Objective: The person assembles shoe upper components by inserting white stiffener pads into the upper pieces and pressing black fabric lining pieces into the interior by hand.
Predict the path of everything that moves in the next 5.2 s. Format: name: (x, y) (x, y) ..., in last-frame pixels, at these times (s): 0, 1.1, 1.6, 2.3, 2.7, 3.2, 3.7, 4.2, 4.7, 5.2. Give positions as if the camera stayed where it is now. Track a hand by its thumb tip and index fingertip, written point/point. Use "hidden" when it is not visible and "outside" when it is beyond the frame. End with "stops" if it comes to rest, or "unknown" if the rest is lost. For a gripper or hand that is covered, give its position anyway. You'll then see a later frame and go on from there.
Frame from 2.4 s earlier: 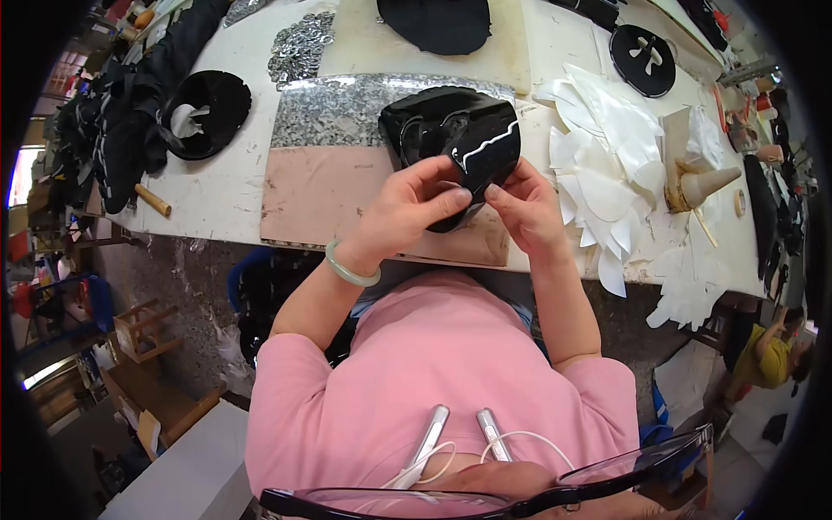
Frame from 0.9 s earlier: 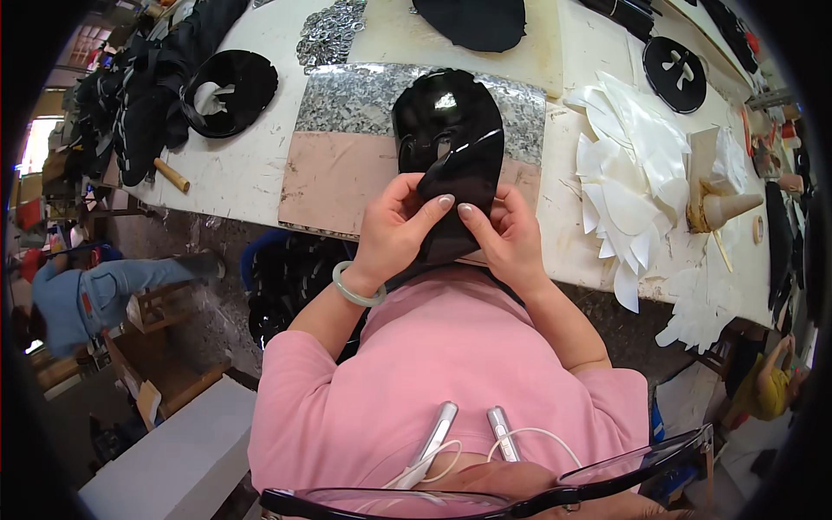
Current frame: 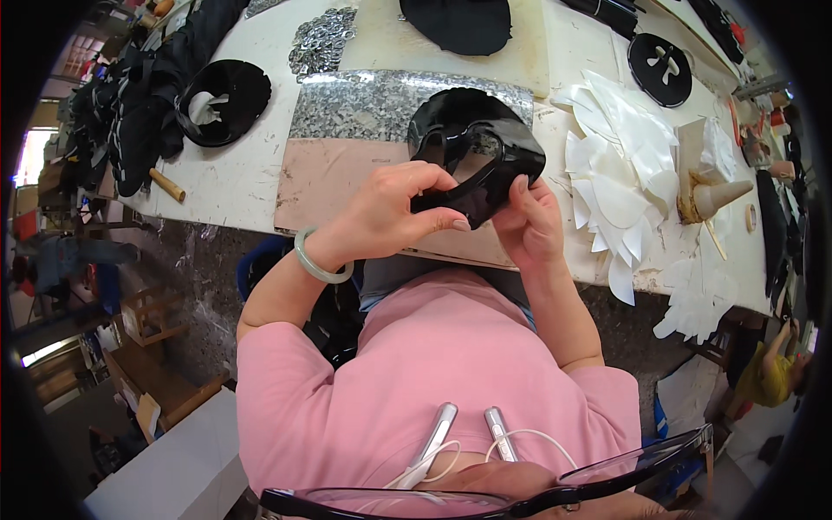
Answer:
glossy black shoe upper: (473, 153) (440, 162) (434, 188) (432, 204) (437, 210) (429, 194) (419, 173) (412, 164) (422, 165) (429, 153)
left hand: (458, 223)/(450, 192) (479, 227)/(478, 212) (442, 259)/(436, 243) (428, 263)/(417, 229) (440, 258)/(429, 230) (443, 240)/(445, 205) (436, 175)/(433, 186) (451, 170)/(449, 170) (430, 204)/(447, 151) (429, 181)/(451, 131)
right hand: (511, 182)/(499, 161) (533, 217)/(550, 175) (467, 269)/(485, 248) (485, 265)/(484, 238) (497, 261)/(499, 237) (497, 227)/(505, 215) (478, 199)/(464, 187) (471, 235)/(471, 232) (469, 197)/(482, 177) (460, 169)/(479, 164)

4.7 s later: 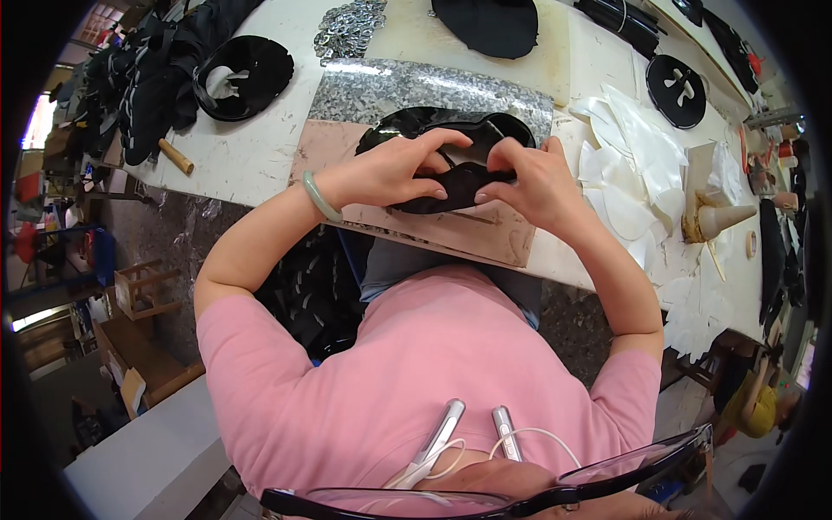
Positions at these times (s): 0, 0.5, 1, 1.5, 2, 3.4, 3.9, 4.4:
glossy black shoe upper: (442, 156) (451, 145) (449, 168) (463, 139) (471, 143) (464, 208) (465, 208) (465, 185)
left hand: (446, 195)/(468, 144) (448, 172)/(475, 125) (440, 201)/(452, 190) (453, 225)/(448, 205) (450, 224)/(452, 209) (437, 217)/(428, 203) (443, 180)/(449, 169) (449, 150)/(433, 146)
right hand: (485, 193)/(500, 174) (479, 164)/(497, 161) (479, 211)/(500, 202) (481, 227)/(500, 211) (475, 228)/(489, 212) (471, 218)/(476, 199) (479, 185)/(491, 175) (498, 191)/(477, 162)

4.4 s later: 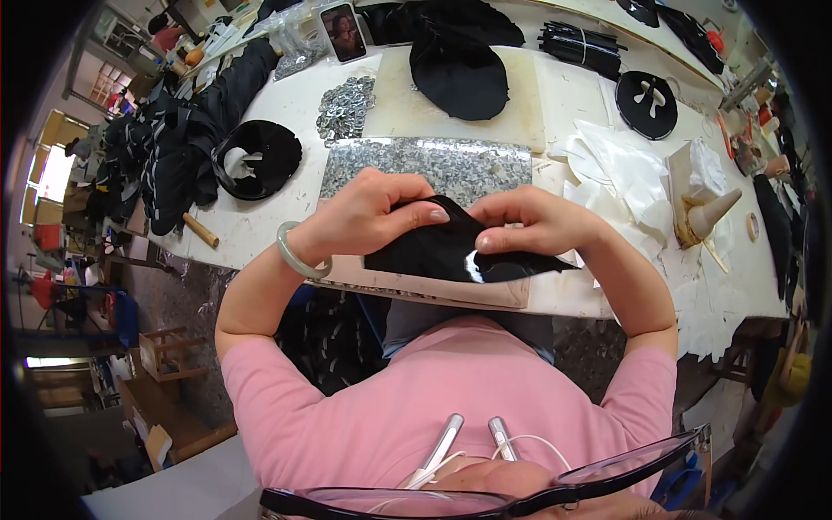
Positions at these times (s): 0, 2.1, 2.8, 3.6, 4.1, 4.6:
glossy black shoe upper: (452, 244) (428, 193) (401, 196) (406, 210) (413, 203) (414, 173)
left hand: (435, 217)/(423, 216) (404, 204)/(416, 203) (402, 257)/(404, 201) (421, 272)/(421, 235) (424, 252)/(425, 228) (423, 255)/(432, 237)
right hand: (478, 245)/(461, 223) (456, 189)/(443, 179) (458, 249)/(460, 230) (475, 292)/(477, 279) (480, 292)/(474, 271) (474, 261)/(474, 229)

